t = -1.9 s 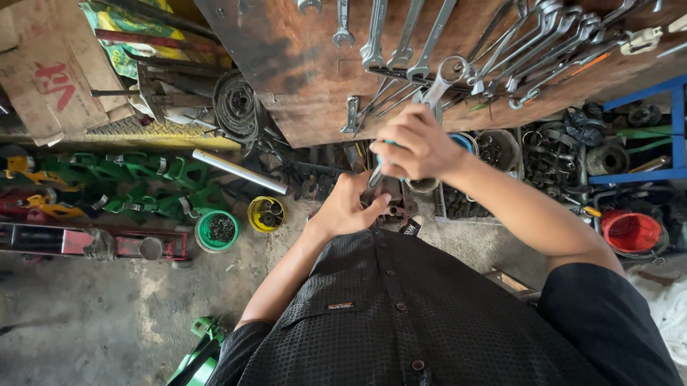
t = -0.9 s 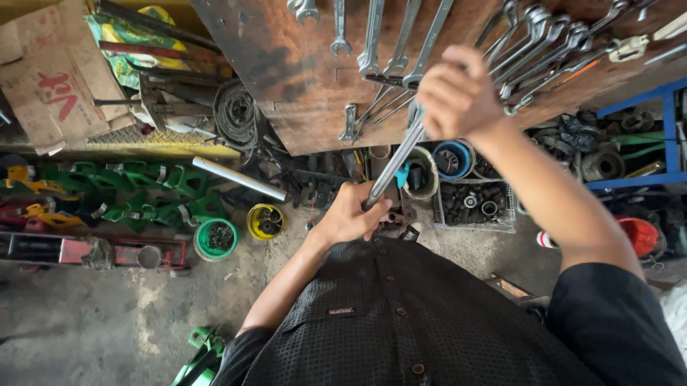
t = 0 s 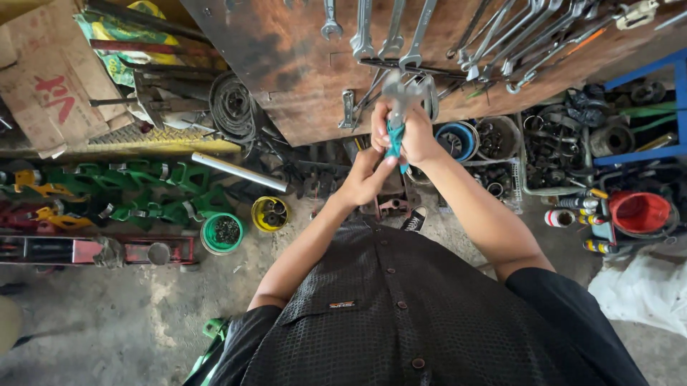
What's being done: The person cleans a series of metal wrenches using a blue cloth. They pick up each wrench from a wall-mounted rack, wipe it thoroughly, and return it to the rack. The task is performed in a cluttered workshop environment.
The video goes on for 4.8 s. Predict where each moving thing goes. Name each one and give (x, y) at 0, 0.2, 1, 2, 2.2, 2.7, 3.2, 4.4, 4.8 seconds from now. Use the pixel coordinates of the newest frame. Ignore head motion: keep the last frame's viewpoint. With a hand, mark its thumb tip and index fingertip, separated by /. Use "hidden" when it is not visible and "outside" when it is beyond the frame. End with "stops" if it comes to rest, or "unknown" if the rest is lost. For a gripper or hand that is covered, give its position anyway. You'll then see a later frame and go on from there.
large silver combination wrench: (394, 134) (397, 119) (398, 158) (393, 162) (394, 162) (373, 154) (385, 168) (391, 157) (376, 148)
blue cloth: (396, 139) (405, 135) (445, 108) (450, 138) (451, 134) (434, 135) (456, 170) (444, 115) (431, 127)
left hand: (390, 157)/(397, 152) (392, 157)/(392, 178) (380, 177)/(371, 206) (370, 180)/(352, 199) (370, 184)/(356, 205) (354, 171)/(337, 192) (357, 182)/(354, 183) (366, 183)/(350, 213) (353, 171)/(335, 193)
right hand: (391, 107)/(386, 132) (415, 82)/(397, 99) (453, 100)/(472, 96) (470, 135)/(458, 119) (470, 127)/(463, 120) (444, 125)/(434, 114) (464, 150)/(442, 140) (450, 117)/(464, 101) (441, 120)/(437, 100)

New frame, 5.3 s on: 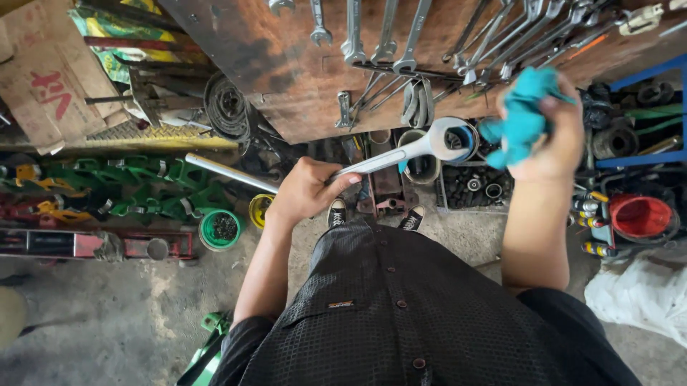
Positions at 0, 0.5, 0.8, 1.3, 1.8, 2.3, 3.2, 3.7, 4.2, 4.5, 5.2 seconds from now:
large silver combination wrench: (381, 162) (417, 142) (429, 159) (415, 153) (379, 143) (330, 128) (375, 174) (413, 99) (397, 112) (375, 99) (406, 127)
blue cloth: (524, 116) (427, 126) (450, 129) (396, 172) (386, 150) (359, 184) (367, 179) (411, 76) (401, 77) (364, 125) (425, 98)
left hand: (359, 180)/(348, 179) (391, 175)/(385, 202) (398, 179)/(395, 214) (377, 167)/(386, 191) (394, 99)/(398, 118) (289, 54)/(312, 78) (353, 108)/(372, 134) (399, 155)/(402, 180) (383, 162)/(383, 187) (373, 150)/(374, 165) (382, 159)/(367, 168)
right hand: (550, 107)/(540, 87) (454, 114)/(426, 108) (506, 106)/(436, 136) (390, 165)/(387, 179) (368, 146)/(368, 158) (341, 185)/(353, 202) (352, 159)/(367, 182) (409, 57)/(405, 88) (397, 61)/(388, 88) (359, 110)/(352, 130) (434, 82)/(417, 108)

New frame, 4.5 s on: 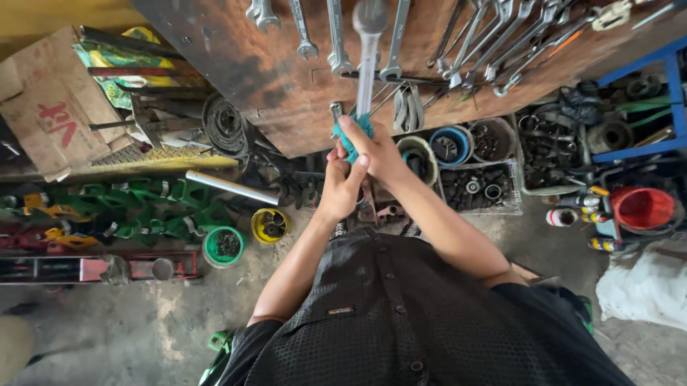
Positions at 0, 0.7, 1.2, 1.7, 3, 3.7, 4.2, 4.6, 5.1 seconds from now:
large silver combination wrench: (362, 107) (394, 132) (407, 128) (404, 118) (390, 123) (387, 128) (381, 121) (389, 128) (372, 115)
blue cloth: (353, 133) (411, 103) (448, 89) (478, 96) (438, 64) (422, 84) (401, 82) (404, 83) (366, 116)
left hand: (364, 157)/(367, 172) (373, 165)/(360, 175) (379, 168)/(368, 177) (383, 173)/(386, 183) (373, 174)/(368, 182) (371, 175)/(366, 182) (380, 169)/(379, 178) (382, 175)/(382, 183) (374, 161)/(376, 169)
right hand: (346, 120)/(342, 139) (417, 87)/(404, 113) (431, 76)/(428, 81) (476, 108)/(491, 71) (427, 63)/(435, 46) (413, 74)/(424, 67) (408, 70)/(403, 45) (426, 52)/(391, 51) (395, 89)/(365, 123)

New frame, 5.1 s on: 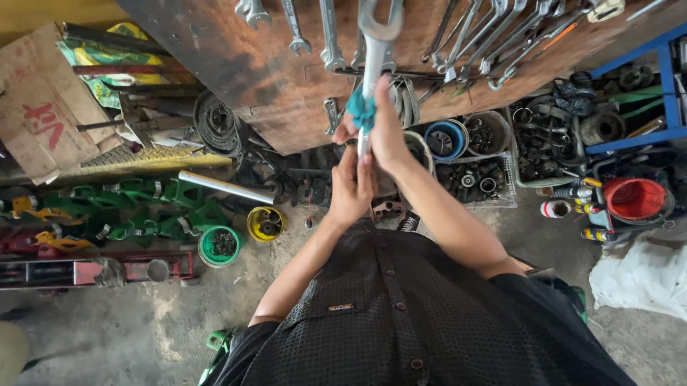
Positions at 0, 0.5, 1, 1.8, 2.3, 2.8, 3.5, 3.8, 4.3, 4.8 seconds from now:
large silver combination wrench: (366, 107) (393, 127) (376, 117) (329, 151) (364, 129) (386, 129) (388, 118) (364, 148) (326, 120) (322, 123)
blue cloth: (361, 108) (396, 79) (373, 133) (377, 175) (423, 103) (383, 121) (388, 118) (370, 137) (349, 180) (386, 192)
left hand: (369, 154)/(371, 162) (386, 173)/(385, 180) (322, 143)/(310, 112) (325, 147)/(301, 132) (359, 157)/(362, 181) (377, 152)/(379, 181) (373, 139)/(383, 160) (359, 104)/(368, 107) (298, 50)/(318, 69) (284, 50)/(307, 69)
right hand: (389, 80)/(359, 115) (406, 60)/(388, 87) (364, 120)/(358, 134) (355, 183)/(365, 196) (437, 79)/(418, 90) (385, 104)/(375, 127) (379, 108)/(374, 121) (356, 134)/(350, 127) (339, 171)/(341, 186) (370, 180)/(377, 205)

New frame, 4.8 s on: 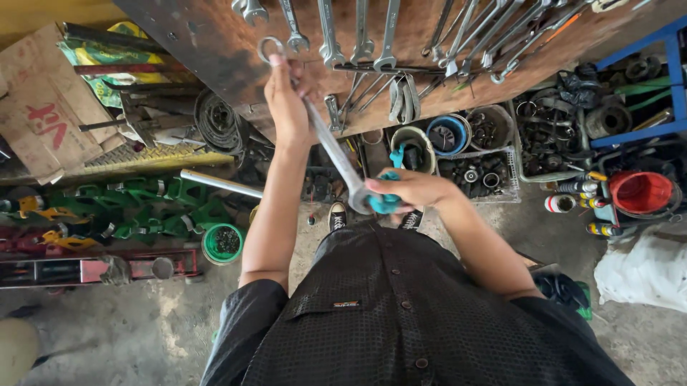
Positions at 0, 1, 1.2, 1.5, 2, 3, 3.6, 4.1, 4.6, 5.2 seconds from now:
large silver combination wrench: (320, 129) (329, 65) (338, 55) (339, 49) (334, 16) (329, 8) (302, 52) outside outside outside
blue cloth: (385, 197) (409, 152) (409, 154) (408, 156) (405, 152) (370, 17) (341, 0) (418, 97) (450, 143) (452, 159)
silver combination wrench: (327, 27) hidden hidden hidden hidden (352, 23) (324, 6) (399, 84) (436, 134) (445, 149)
left hand: (279, 57)/(303, 76) outside/(341, 16) outside/(348, 9) outside/(343, 15) outside (338, 4)/(327, 2) (316, 48)/(307, 45) (345, 2)/(335, 5) outside outside
right hand: (369, 185)/(377, 209) (400, 138)/(402, 159) (400, 144)/(399, 162) (402, 145)/(396, 159) (395, 142)/(394, 150) (355, 19)/(350, 8) outside (400, 82)/(414, 92) (437, 131)/(443, 138) (439, 147)/(444, 151)

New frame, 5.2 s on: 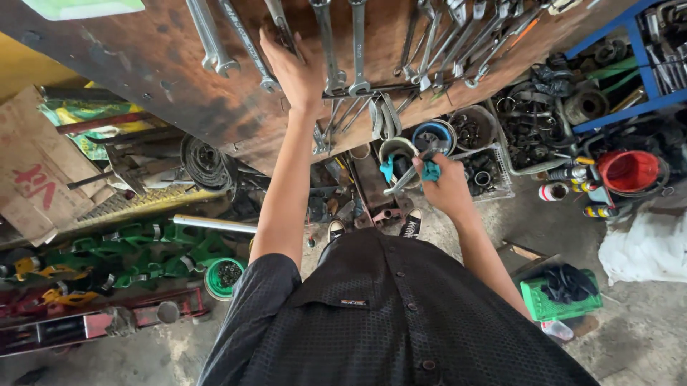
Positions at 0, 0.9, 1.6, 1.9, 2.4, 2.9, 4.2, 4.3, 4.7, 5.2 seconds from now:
large silver combination wrench: (286, 34) (289, 66) stops
blue cloth: (430, 170) (392, 125) (386, 110) (386, 111) (386, 111) (386, 111) (212, 344) (187, 352) outside outside
silver combination wrench: (419, 166) (381, 128) (387, 157) (396, 151) (392, 166) (383, 160) (177, 302) (168, 322) outside outside
left hand: (297, 36)/(265, 23) (387, 170)/(395, 177) (374, 208)/(391, 221) (383, 211)/(388, 225) (381, 218)/(392, 228) (371, 225)/(381, 234) (245, 327)/(258, 322) (240, 344)/(253, 337) outside outside
right hand: (415, 161)/(421, 164) (390, 124)/(388, 93) (377, 99)/(379, 101) (371, 205)/(375, 186) (385, 163)/(390, 157) (380, 104)/(383, 98) (208, 339)/(200, 334) (182, 347)/(173, 345) outside outside

